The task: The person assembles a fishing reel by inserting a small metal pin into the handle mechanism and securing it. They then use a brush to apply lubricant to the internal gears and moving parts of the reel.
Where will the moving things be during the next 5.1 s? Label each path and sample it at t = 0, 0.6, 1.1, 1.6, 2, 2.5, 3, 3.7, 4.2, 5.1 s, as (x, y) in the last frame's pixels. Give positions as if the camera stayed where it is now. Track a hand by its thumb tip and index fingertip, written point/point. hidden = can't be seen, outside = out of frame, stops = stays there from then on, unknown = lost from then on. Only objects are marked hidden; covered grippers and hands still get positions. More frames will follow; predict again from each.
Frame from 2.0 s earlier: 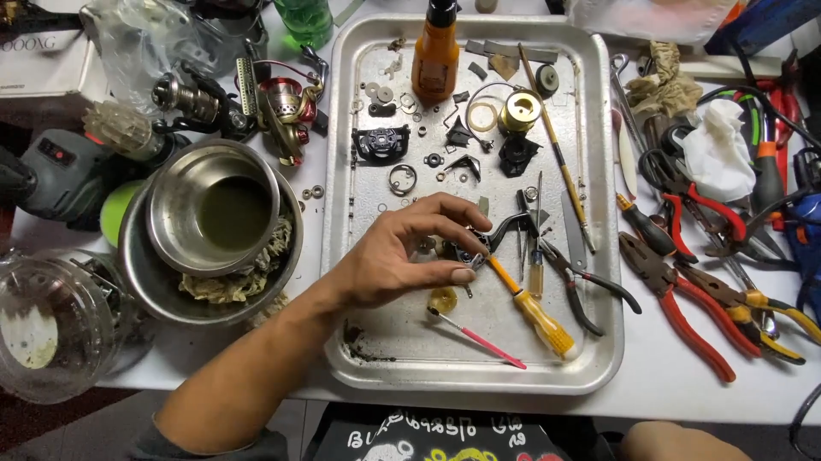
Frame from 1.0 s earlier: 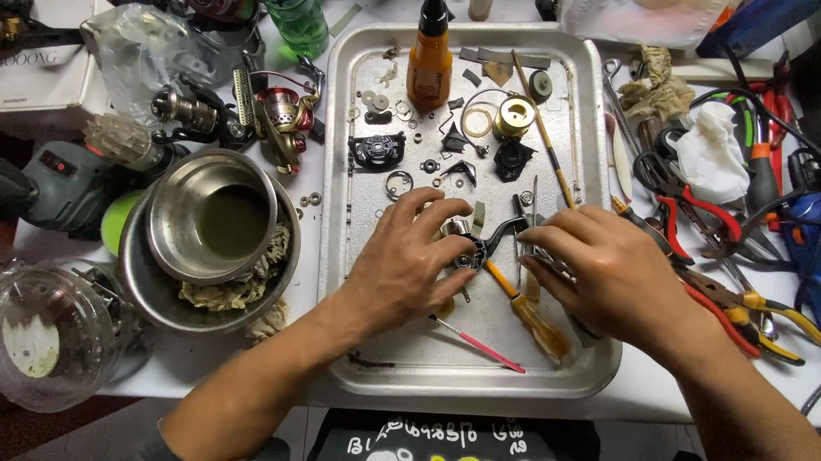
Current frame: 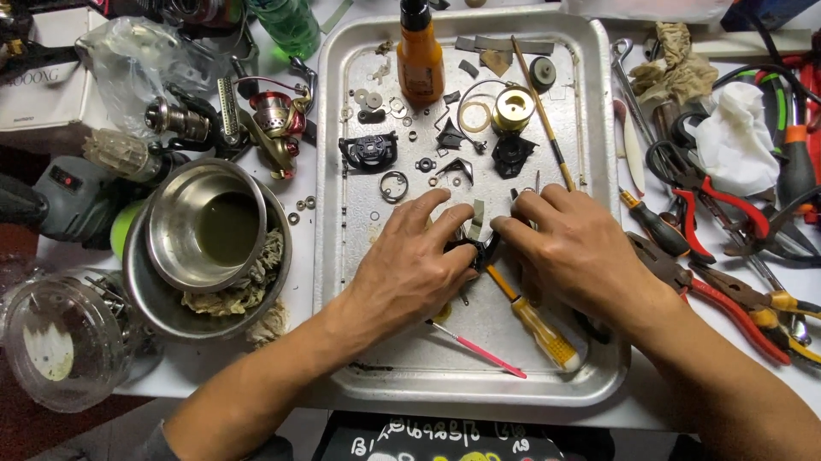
black fishing reel body: (476, 252) (475, 251) (467, 259) (450, 263) stops
white tissue: (735, 141) (735, 141) (735, 141) (724, 106) (739, 103) (415, 209) (416, 210) (539, 149) (452, 257) (657, 115)
left hand: (473, 272)/(453, 260) (478, 276)/(462, 253) (463, 252)/(458, 234) (416, 232)/(415, 197) (420, 243)/(425, 213) (413, 241)/(430, 224) (412, 235)/(418, 238) (321, 223)/(407, 167) (334, 322)/(420, 173) (395, 221)/(398, 181)
right hand: (519, 240)/(501, 221) (521, 245)/(500, 221) (518, 243)/(498, 214) (641, 168)/(660, 145) (736, 139)/(762, 129) (422, 240)/(439, 216) (434, 241)/(424, 219) (559, 186)/(569, 169) (438, 268)/(437, 236) (520, 236)/(508, 196)

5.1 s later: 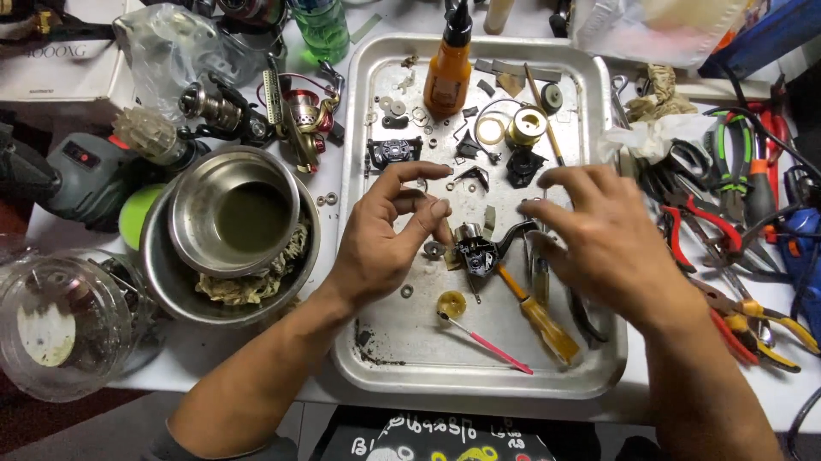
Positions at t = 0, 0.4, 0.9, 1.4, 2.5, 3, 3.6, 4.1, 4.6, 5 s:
black fishing reel body: (478, 256) (479, 253) (491, 255) (468, 268) (447, 224) (450, 228) (465, 237) (466, 237) stops
metal tweezers: hidden hidden hidden hidden (522, 240) (530, 237) (489, 249) stops
left hand: (444, 210)/(447, 175) (450, 214)/(457, 193) (448, 202)/(455, 190) (438, 190)/(502, 224) (401, 173)/(465, 181) (405, 178)/(467, 183) (427, 201)/(481, 190) (432, 204)/(481, 192) (434, 202)/(486, 195) (435, 202)/(488, 198)
right hand: (537, 238)/(528, 201) (521, 243)/(505, 237) (527, 244)/(514, 235) (495, 238)/(479, 212) (512, 239)/(524, 235) (528, 246)/(527, 223) (491, 256)/(484, 225) (491, 256)/(493, 237) stops

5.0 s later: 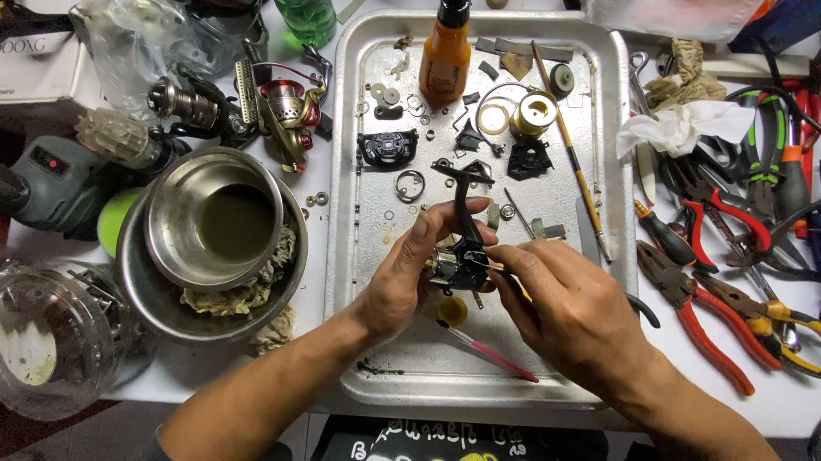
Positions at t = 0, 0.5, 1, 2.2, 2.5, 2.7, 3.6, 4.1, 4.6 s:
left hand: (428, 216)/(490, 204) (429, 217)/(490, 205) (428, 216)/(489, 204) (417, 211)/(488, 203) (417, 211)/(489, 205) (418, 210)/(490, 204) (439, 225)/(495, 211) (456, 238)/(498, 212) (452, 223)/(496, 208)

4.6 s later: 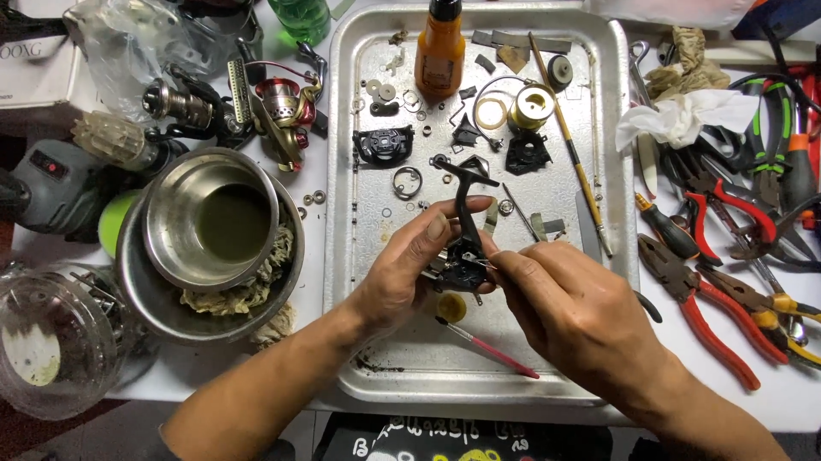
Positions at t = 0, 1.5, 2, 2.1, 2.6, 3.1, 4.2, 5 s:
black fishing reel body: (464, 262) (430, 239) (441, 238) (441, 240) (444, 247) stops
metal tweezers: (485, 262) (525, 281) (535, 291) stops
left hand: (445, 221)/(491, 204) (388, 186)/(450, 170) (404, 193)/(455, 177) (404, 193)/(455, 179) (410, 203)/(461, 195) stops
right hand: (499, 277)/(484, 243) (531, 262)/(531, 248) (620, 206)/(623, 186) (607, 203)/(615, 187) (605, 195)/(622, 188) (604, 222)/(623, 195) (622, 194)/(625, 169) (629, 171)/(637, 171)

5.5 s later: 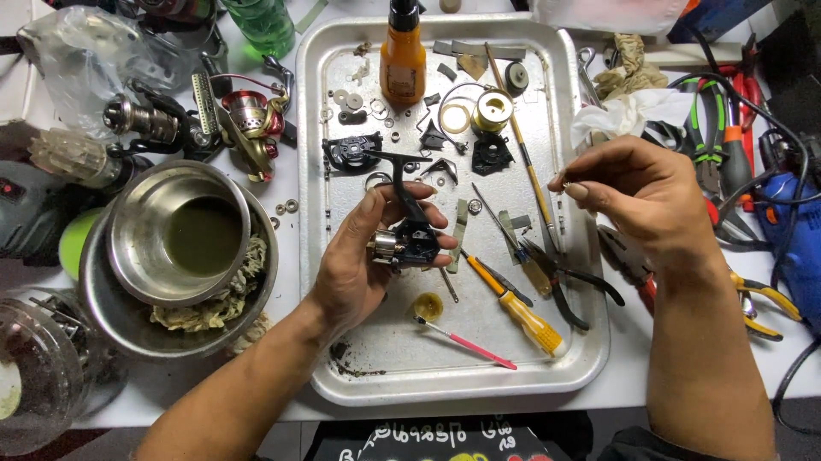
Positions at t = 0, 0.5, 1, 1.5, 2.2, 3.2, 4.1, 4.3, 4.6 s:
black fishing reel body: (414, 241) (415, 242) (419, 246) (416, 245) (413, 246) (428, 263) (427, 268) (427, 275) (436, 281)
small metal pin: (564, 186) (558, 197) (528, 192) (498, 188) hidden (466, 265) (461, 259) (453, 258) (463, 269)
left hand: (374, 198)/(429, 194) (376, 199)/(431, 194) (416, 227)/(434, 206) (449, 247)/(452, 228) (443, 245)/(453, 231) (463, 264)/(465, 251) (452, 258)/(455, 252) (443, 261)/(452, 265) (457, 270)/(468, 279)
right hand: (570, 194)/(570, 170) (559, 202)/(551, 185) (537, 197)/(524, 183) (512, 193)/(506, 180) (495, 222)/(502, 201) (468, 259)/(471, 254) (519, 197)/(532, 208) (554, 173)/(567, 155) (493, 253)/(491, 231)

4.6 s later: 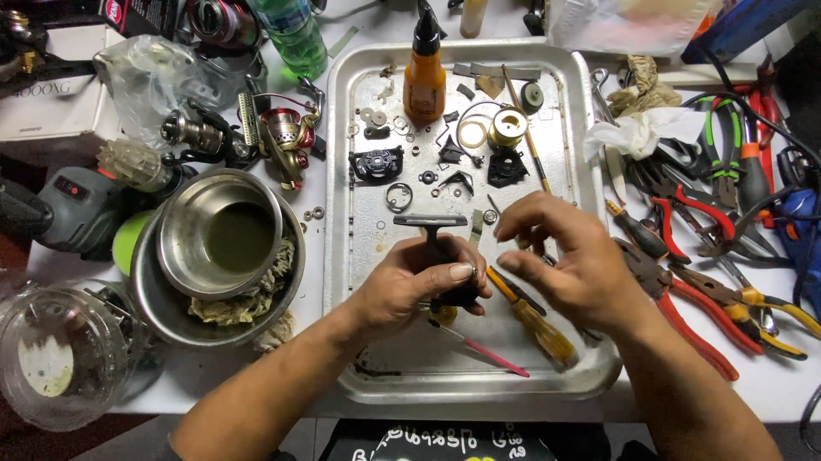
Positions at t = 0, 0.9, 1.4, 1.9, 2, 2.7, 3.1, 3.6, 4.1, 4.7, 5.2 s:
black fishing reel body: (449, 279) (438, 291) (438, 283) (437, 273) (438, 272) (439, 266) (419, 247) (413, 246) (426, 258) (418, 249) (431, 249)
yellow screwdriver: (529, 316) (529, 316) (529, 316) (529, 316) (529, 316) (529, 316) (525, 314) (530, 313) (550, 330) (543, 315) hidden
small metal pin: (475, 269) (453, 277) (457, 265) hidden hidden hidden hidden hidden hidden hidden hidden
left hand: (468, 269)/(479, 279) (452, 270)/(461, 284) (447, 264)/(462, 268) (450, 252)/(463, 254) (450, 250)/(465, 248) (457, 251)/(464, 253) (424, 222)/(431, 224) (420, 222)/(425, 223) (433, 237)/(443, 242) (424, 223)/(436, 227) (435, 222)/(438, 225)
right hand: (503, 255)/(502, 236) (522, 226)/(516, 234) (489, 276)/(465, 247) (481, 254)/(469, 221) (487, 257)/(457, 237) (496, 254)/(509, 233) (512, 307)/(544, 301) (525, 330)/(561, 326) (541, 343)/(585, 331) (536, 331)/(504, 343) unknown

